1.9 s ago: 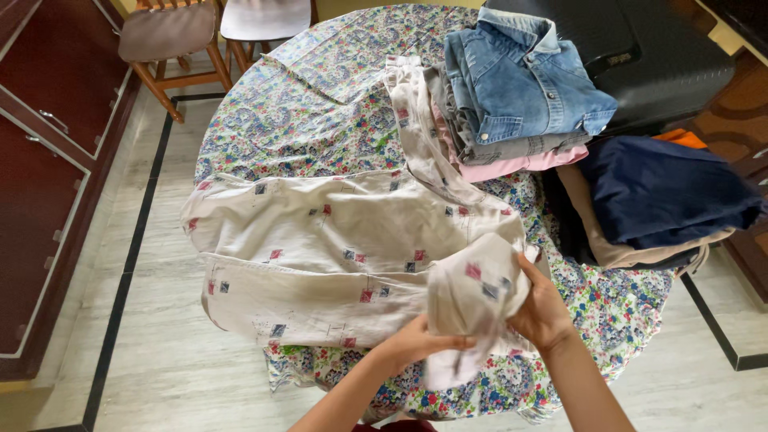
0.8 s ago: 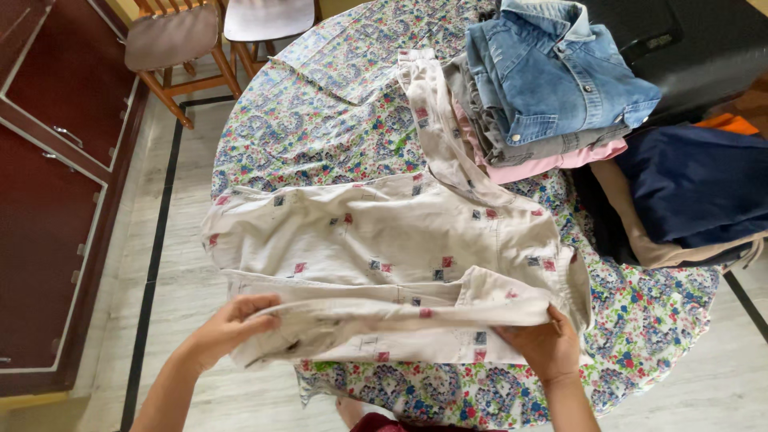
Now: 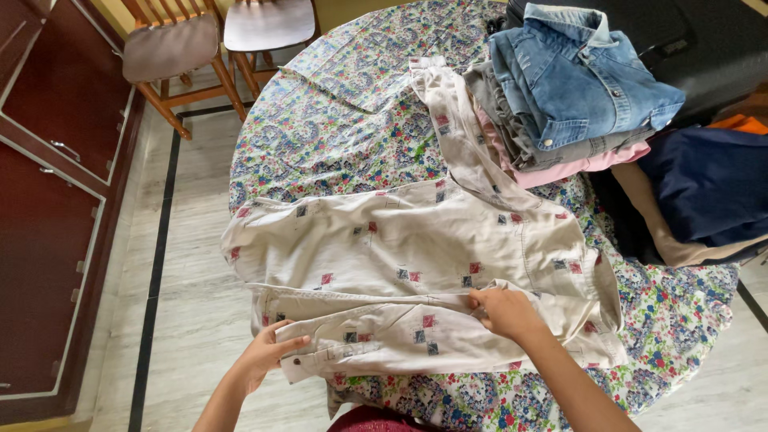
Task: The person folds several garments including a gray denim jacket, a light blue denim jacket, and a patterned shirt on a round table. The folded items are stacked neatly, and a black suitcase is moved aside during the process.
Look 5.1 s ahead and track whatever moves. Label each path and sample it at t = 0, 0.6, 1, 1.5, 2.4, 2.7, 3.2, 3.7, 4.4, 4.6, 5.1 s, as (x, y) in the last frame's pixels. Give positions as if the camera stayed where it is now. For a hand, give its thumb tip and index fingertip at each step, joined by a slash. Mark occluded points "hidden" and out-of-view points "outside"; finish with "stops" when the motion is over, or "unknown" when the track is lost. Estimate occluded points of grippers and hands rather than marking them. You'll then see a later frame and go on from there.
cream patterned shirt: (420, 278) (426, 281) (421, 281) (444, 303) (442, 282) (446, 278) (453, 301) (467, 332) (474, 322) stops
left hand: (310, 340)/(304, 327) (282, 329)/(267, 324) (295, 332)/(293, 341) (314, 379)/(297, 374) (305, 235)/(303, 219) (296, 245)/(291, 226) (271, 273)/(271, 267) (280, 358)/(298, 348) (409, 242)/(414, 229) (476, 239)/(494, 201) (453, 225)/(453, 206)
right hand: (480, 315)/(475, 306) (521, 285)/(530, 262) (575, 318)/(624, 318) (621, 348)/(645, 334) (548, 191)/(547, 187) (540, 195)/(548, 195) (554, 220)/(554, 216) (598, 298)/(604, 290) (508, 214)/(510, 196) (494, 243)/(479, 228) (578, 277)/(569, 264)

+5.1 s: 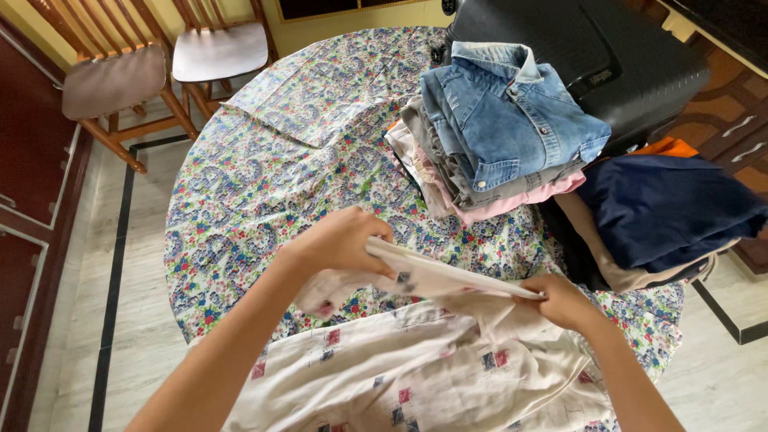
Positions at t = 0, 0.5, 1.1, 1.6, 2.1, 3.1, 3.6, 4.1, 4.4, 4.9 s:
cream patterned shirt: (420, 366) (418, 374) (408, 381) (411, 380) (421, 384) (427, 380) (420, 377) (408, 382) (388, 396) (388, 396)
left hand: (382, 269)/(382, 249) (253, 346)/(262, 339) (281, 410)/(261, 374) (286, 391)/(268, 373) outside outside outside outside outside (214, 356)/(199, 353)
right hand: (520, 305)/(512, 291) (539, 346)/(532, 320) (529, 338)/(514, 329) (475, 339)/(473, 330) (370, 385)/(361, 351) outside/(301, 396) outside/(309, 387) outside/(268, 409) outside outside

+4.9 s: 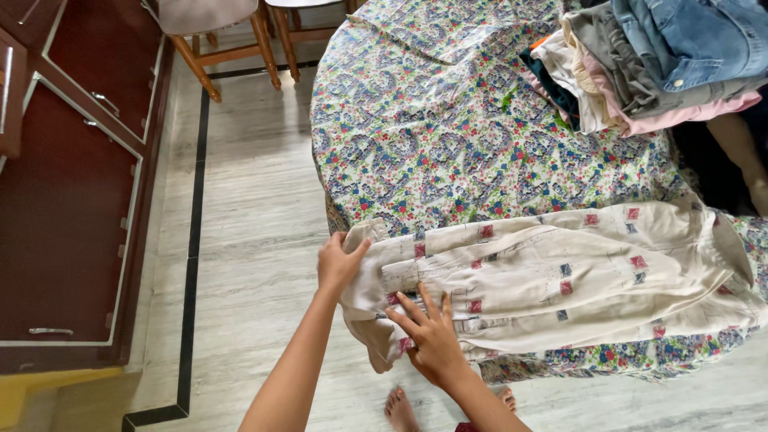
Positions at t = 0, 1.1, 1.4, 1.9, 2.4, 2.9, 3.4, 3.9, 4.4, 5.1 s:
cream patterned shirt: (540, 282) (530, 282) (533, 282) (542, 282) (608, 283) (586, 273) (585, 277) (592, 276) (588, 276) (604, 281)
left hand: (364, 242)/(343, 241) (314, 265)/(343, 275) (329, 292)/(365, 283) (369, 310)/(367, 298) (564, 312)/(520, 256) (486, 260)/(468, 231) (496, 222)/(495, 227) (519, 298)/(513, 279) (444, 269)/(420, 260) (510, 287)/(463, 275)
right hand: (412, 346)/(388, 311) (400, 322)/(385, 306) (395, 347)/(381, 311) (426, 324)/(423, 288) (562, 273)/(517, 247) (509, 290)/(505, 278) (522, 268)/(506, 269) (521, 253)/(509, 262) (515, 253)/(520, 256) (582, 255)/(587, 258)

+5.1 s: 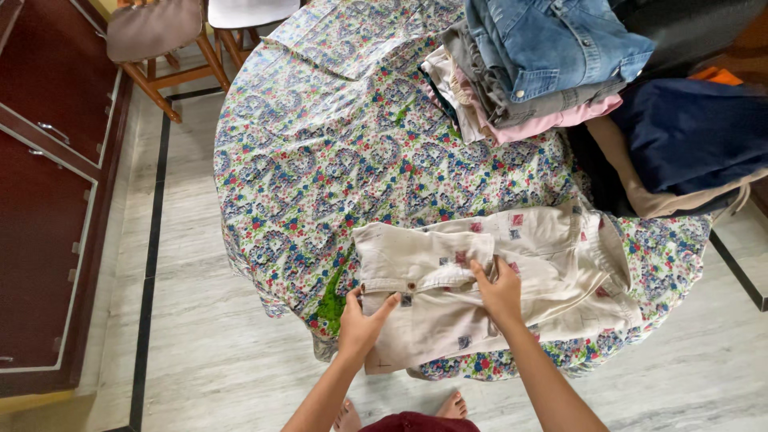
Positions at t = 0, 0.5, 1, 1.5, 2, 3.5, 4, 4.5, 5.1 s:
cream patterned shirt: (492, 288) (499, 283) (443, 270) (430, 275) (425, 275) (367, 267) (376, 260) (372, 254) (358, 251)
left hand: (396, 300)/(360, 289) (386, 294)/(368, 288) (320, 234)/(308, 228) (457, 323)/(430, 277) (524, 348)/(531, 321) (310, 287)/(289, 275) (329, 212)/(314, 200) (309, 194)/(306, 190) (354, 228)/(342, 198)
right hand: (473, 263)/(482, 265) (453, 278)/(461, 245) (425, 283)/(420, 254) (540, 245)/(524, 234) (534, 253)/(529, 251) (382, 223)/(383, 199) (427, 218)/(432, 201) (406, 201)/(414, 196) (362, 214)/(369, 185)

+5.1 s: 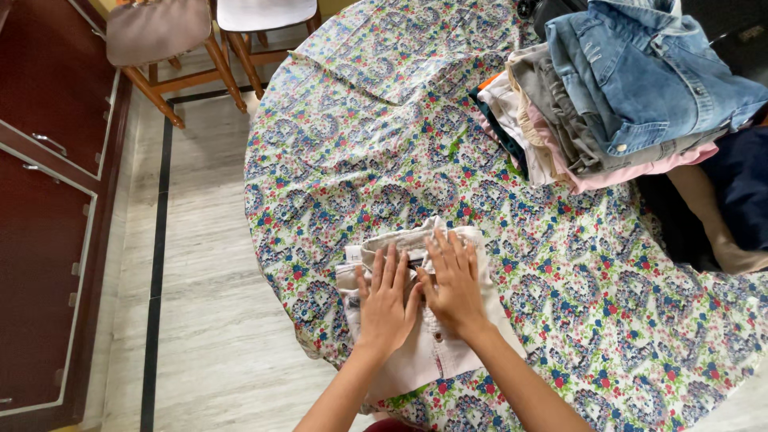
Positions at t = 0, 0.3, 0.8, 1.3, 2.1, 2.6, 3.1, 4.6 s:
cream patterned shirt: (422, 312) (423, 312) (425, 316) (421, 321) (556, 225) outside (665, 39) (598, 3)
stack of folded clothes with denim shirt: (624, 102) (624, 102) (624, 102) (624, 102) (624, 102) (624, 102) (624, 102) (557, 94)
left hand: (417, 286)/(402, 251) (418, 292)/(403, 256) (409, 327)/(389, 291) (390, 356)/(348, 329) (477, 231)/(467, 216) (662, 27)/(635, 8) (532, 134)/(493, 146) (486, 168)/(485, 167)
right hand: (424, 270)/(432, 237) (442, 289)/(457, 251) (454, 330)/(474, 289) (463, 332)/(498, 304) (647, 222)/(631, 190) outside (704, 121)/(738, 18) (631, 107)/outside

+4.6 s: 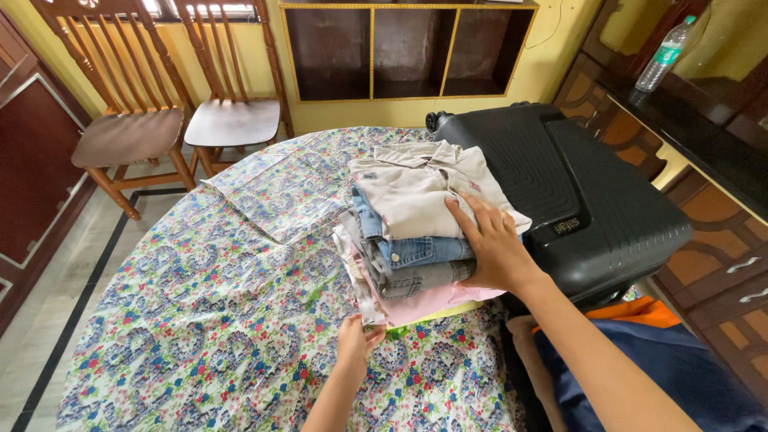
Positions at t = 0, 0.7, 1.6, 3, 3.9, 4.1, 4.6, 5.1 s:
cream patterned shirt: (432, 192) (432, 195) (384, 209) (380, 208) (387, 187) stops
stack of folded clothes with denim shirt: (420, 258) (417, 258) (376, 278) (373, 277) (381, 251) stops
left hand: (365, 316)/(370, 313) (375, 276)/(375, 283) (324, 279)/(292, 249) (380, 320)/(347, 310) (357, 315)/(343, 311) (343, 320)/(337, 315) (343, 332)/(345, 325) (421, 315)/(420, 307)
right hand: (460, 293)/(449, 198) (444, 296)/(448, 204) (381, 304)/(370, 230) (385, 315)/(370, 232) (393, 277)/(408, 180) (394, 278)/(417, 182) (417, 294)/(462, 213) (550, 265)/(594, 220)

